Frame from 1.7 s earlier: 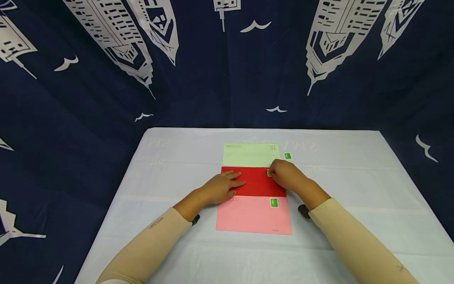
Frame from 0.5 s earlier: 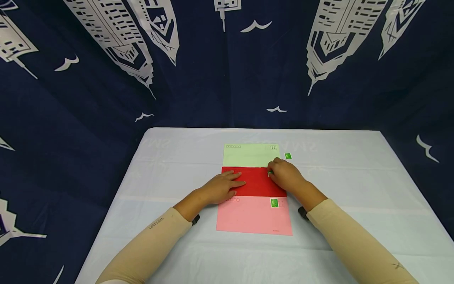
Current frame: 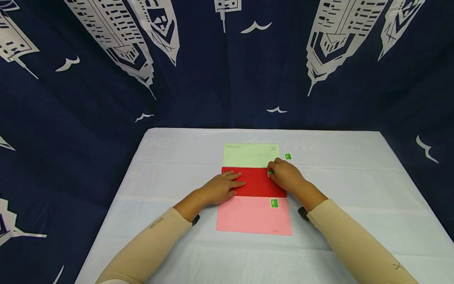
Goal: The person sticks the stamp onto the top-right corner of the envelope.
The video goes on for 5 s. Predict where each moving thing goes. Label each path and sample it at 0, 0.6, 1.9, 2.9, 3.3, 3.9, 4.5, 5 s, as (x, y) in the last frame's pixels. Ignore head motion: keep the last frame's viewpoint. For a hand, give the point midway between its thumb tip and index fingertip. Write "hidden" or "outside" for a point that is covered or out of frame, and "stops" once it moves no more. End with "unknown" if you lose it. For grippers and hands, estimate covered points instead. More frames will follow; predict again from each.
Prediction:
right hand: (275, 172) (274, 173) (282, 167) (293, 159) (298, 157) stops

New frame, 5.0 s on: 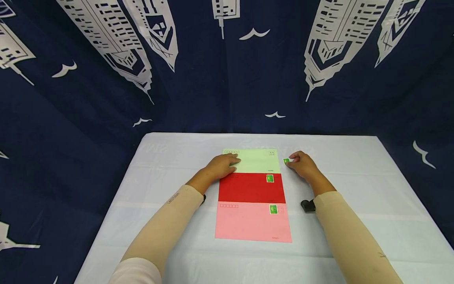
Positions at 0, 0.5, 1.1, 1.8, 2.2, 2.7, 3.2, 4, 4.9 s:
green postage stamp: (287, 161) (287, 160) (289, 160) (284, 155) (281, 153) (275, 152) (271, 152) stops
right hand: (294, 160) (295, 162) (297, 160) (293, 156) (288, 154) (283, 152) (281, 152) stops

